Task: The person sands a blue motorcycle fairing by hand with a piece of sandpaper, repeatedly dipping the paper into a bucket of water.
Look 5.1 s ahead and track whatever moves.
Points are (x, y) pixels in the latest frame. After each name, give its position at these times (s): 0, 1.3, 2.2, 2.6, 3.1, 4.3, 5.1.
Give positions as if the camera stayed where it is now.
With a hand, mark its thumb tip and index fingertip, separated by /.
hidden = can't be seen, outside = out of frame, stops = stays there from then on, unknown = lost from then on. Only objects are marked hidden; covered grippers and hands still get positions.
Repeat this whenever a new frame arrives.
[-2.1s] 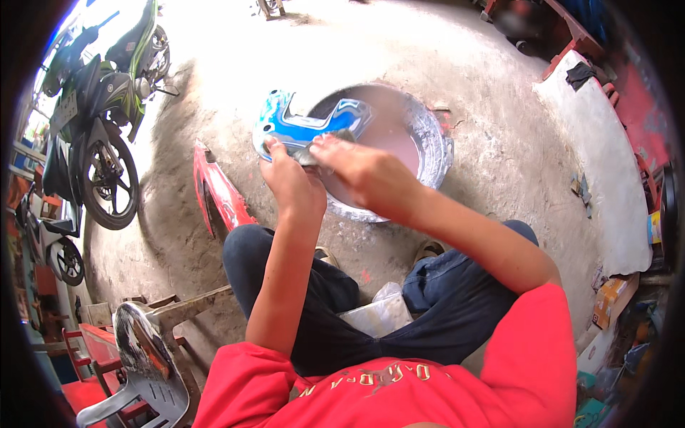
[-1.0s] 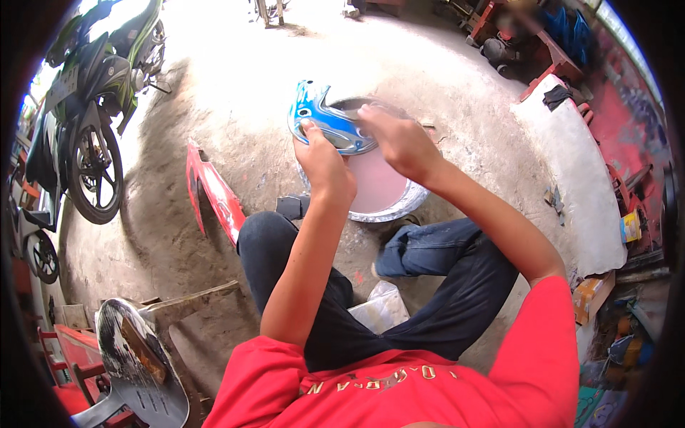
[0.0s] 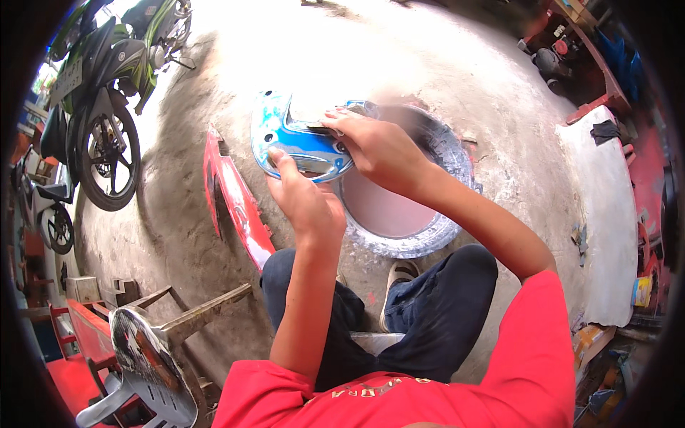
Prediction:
blue motorcycle fairing: (307, 143) (367, 165) (359, 159) (375, 164) (353, 169) (360, 174) (369, 171)
piece of sandpaper: (322, 128) (370, 187) (379, 178) (431, 139) (390, 191) (391, 167) (405, 145)
left hand: (271, 149)/(281, 131) (339, 165)/(346, 149) (326, 165)/(333, 150) (337, 163)/(342, 148) (316, 164)/(327, 151) (335, 175)/(347, 160) (340, 174)/(350, 158)
right hand: (343, 138)/(327, 121) (398, 204)/(385, 181) (409, 187)/(389, 166) (440, 144)/(435, 141) (392, 191)/(393, 192) (398, 182)/(388, 168) (419, 166)/(407, 153)

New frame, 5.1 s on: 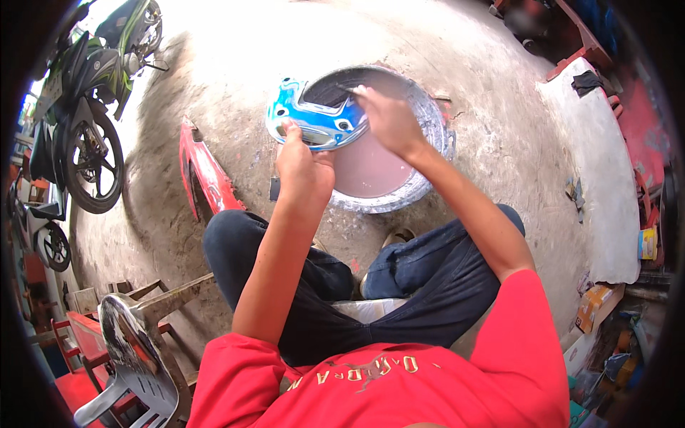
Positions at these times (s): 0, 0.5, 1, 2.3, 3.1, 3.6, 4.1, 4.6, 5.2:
piece of sandpaper: (351, 91) (343, 96) (316, 125) (364, 91) (354, 94) (322, 120) (315, 129) (357, 91) (348, 98)
right hand: (369, 109)/(356, 100) (357, 111)/(346, 92) (340, 136)/(325, 120) (378, 110)/(366, 92) (360, 114)/(346, 96) (345, 137)/(329, 117) (347, 143)/(323, 126) (376, 114)/(360, 94) (373, 119)/(351, 99)

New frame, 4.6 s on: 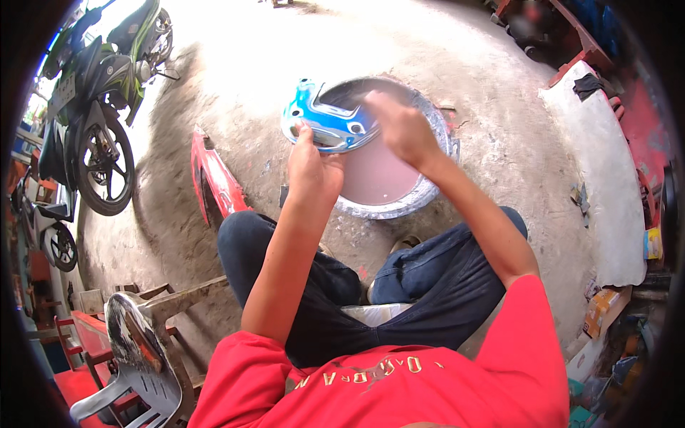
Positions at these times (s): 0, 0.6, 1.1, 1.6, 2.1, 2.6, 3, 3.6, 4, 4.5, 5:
blue motorcycle fairing: (329, 122) (328, 124) (329, 122) (328, 124) (326, 118) (311, 114) (309, 114) (339, 116) (339, 123) (350, 164) (357, 155)
piece of sandpaper: (365, 101) (357, 107) (372, 97) (348, 112) (320, 139) (328, 116) (334, 112) (348, 99) (320, 141) (341, 133) (349, 117)
left hand: (298, 124)/(313, 110) (295, 126)/(312, 113) (299, 125)/(314, 113) (301, 128)/(313, 118) (301, 123)/(318, 111) (281, 117)/(299, 105) (279, 118)/(295, 106) (304, 109)/(325, 103) (295, 109)/(317, 105) (329, 116)/(345, 132) (331, 111)/(351, 134)
right hand: (383, 121)/(368, 103) (381, 126)/(360, 108) (390, 120)/(375, 102) (367, 127)/(352, 113) (356, 153)/(331, 137) (344, 139)/(336, 115) (359, 128)/(340, 110) (368, 119)/(355, 99) (345, 154)/(328, 135) (356, 152)/(346, 129) (362, 133)/(354, 111)

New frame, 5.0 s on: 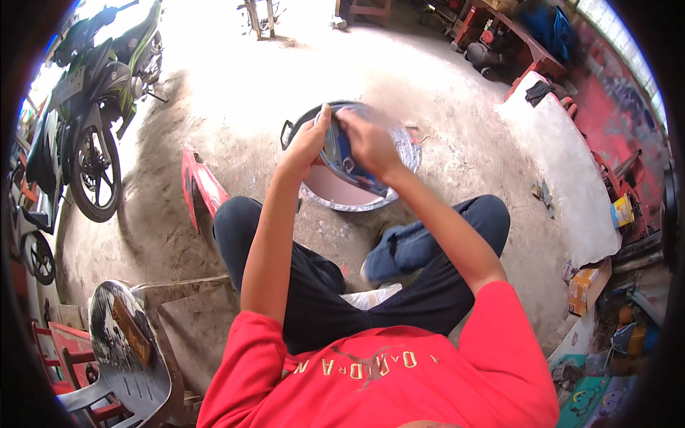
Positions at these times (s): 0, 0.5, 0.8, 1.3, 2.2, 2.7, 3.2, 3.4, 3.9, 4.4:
blue motorcycle fairing: (345, 144) (344, 153) (351, 156) (320, 167) (323, 153) (336, 142) (323, 142) (316, 140) (315, 146) (321, 143)
piece of sandpaper: (339, 116) (338, 127) (348, 118) (352, 116) (350, 122) (350, 127) (335, 121) (322, 140) (327, 136) (335, 120)
left hand: (327, 110)/(339, 131) (332, 116)/(342, 129) (327, 128)/(341, 139) (304, 156)/(308, 158) (321, 154)/(314, 153) (326, 139)/(332, 135) (301, 136)/(313, 134) (298, 138)/(310, 136) stops
right hand: (349, 126)/(342, 112) (357, 134)/(350, 120) (363, 131)/(352, 118) (360, 118)/(358, 122) (362, 152)/(362, 159) (358, 141)/(348, 133) (350, 131)/(342, 123) (338, 147)/(326, 135) (344, 145)/(329, 135) (346, 128)/(336, 125)

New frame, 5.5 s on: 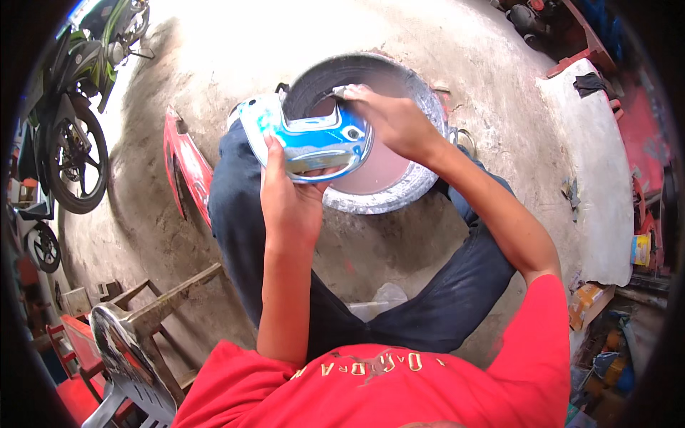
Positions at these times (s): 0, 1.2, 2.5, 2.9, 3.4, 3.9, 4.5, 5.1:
blue motorcycle fairing: (312, 139) (312, 145) (308, 150) (297, 150) (302, 151) (298, 147) (291, 145) (303, 148)
piece of sandpaper: (344, 92) (340, 114) (346, 94) (306, 145) (335, 98) (332, 104) (371, 88) (378, 63)
left hand: (264, 141)/(288, 127) (267, 145)/(290, 132) (266, 151)/(283, 141) (268, 153)/(285, 141) (255, 154)/(273, 141) (255, 152)/(273, 138) (253, 150)/(266, 135) (269, 152)/(278, 135)
right hand: (351, 131)/(334, 116) (361, 141)/(341, 119) (356, 132)/(338, 111) (348, 149)/(321, 127) (354, 132)/(332, 114) (357, 136)/(331, 117) (376, 96)/(368, 93) (359, 168)/(361, 166)

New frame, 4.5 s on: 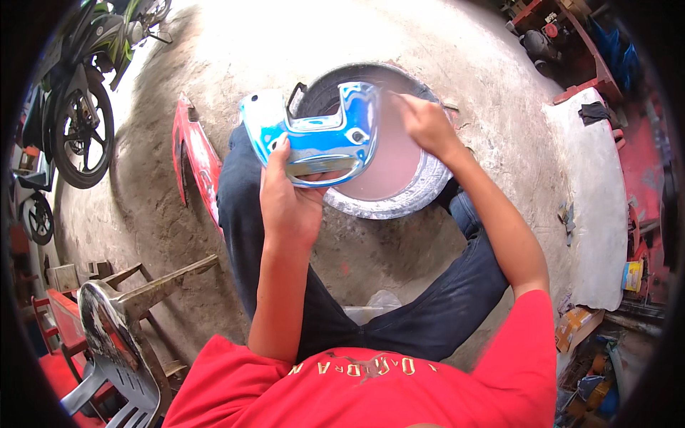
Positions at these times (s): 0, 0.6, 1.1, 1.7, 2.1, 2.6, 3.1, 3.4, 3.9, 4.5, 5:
blue motorcycle fairing: (317, 140) (328, 144) (337, 146) (357, 174) (347, 177) (340, 180) (353, 180) (355, 175) (340, 156) (353, 168) (351, 167)
piece of sandpaper: (393, 98) (402, 76) (408, 60) (341, 96) (315, 130) (321, 134) (353, 98) (351, 98) (335, 105) (354, 102) (326, 131)
left hand: (281, 139)/(293, 128) (297, 143)/(305, 130) (328, 145)/(324, 130) (348, 163)/(328, 131) (310, 136)/(332, 132) (296, 134)/(326, 135) (312, 132)/(341, 135) (335, 167)/(343, 142) (307, 132)/(319, 134) (318, 138)/(329, 134) (316, 139)/(328, 137)
right hand: (397, 106)/(390, 103) (367, 176)/(369, 174) (406, 59)/(405, 65) (354, 133)/(335, 109) (354, 143)/(337, 119) (349, 153)/(329, 131) (360, 130)/(346, 111) (365, 123)/(353, 103) (362, 127)/(347, 98) (359, 118)/(347, 103) (361, 134)/(344, 119)

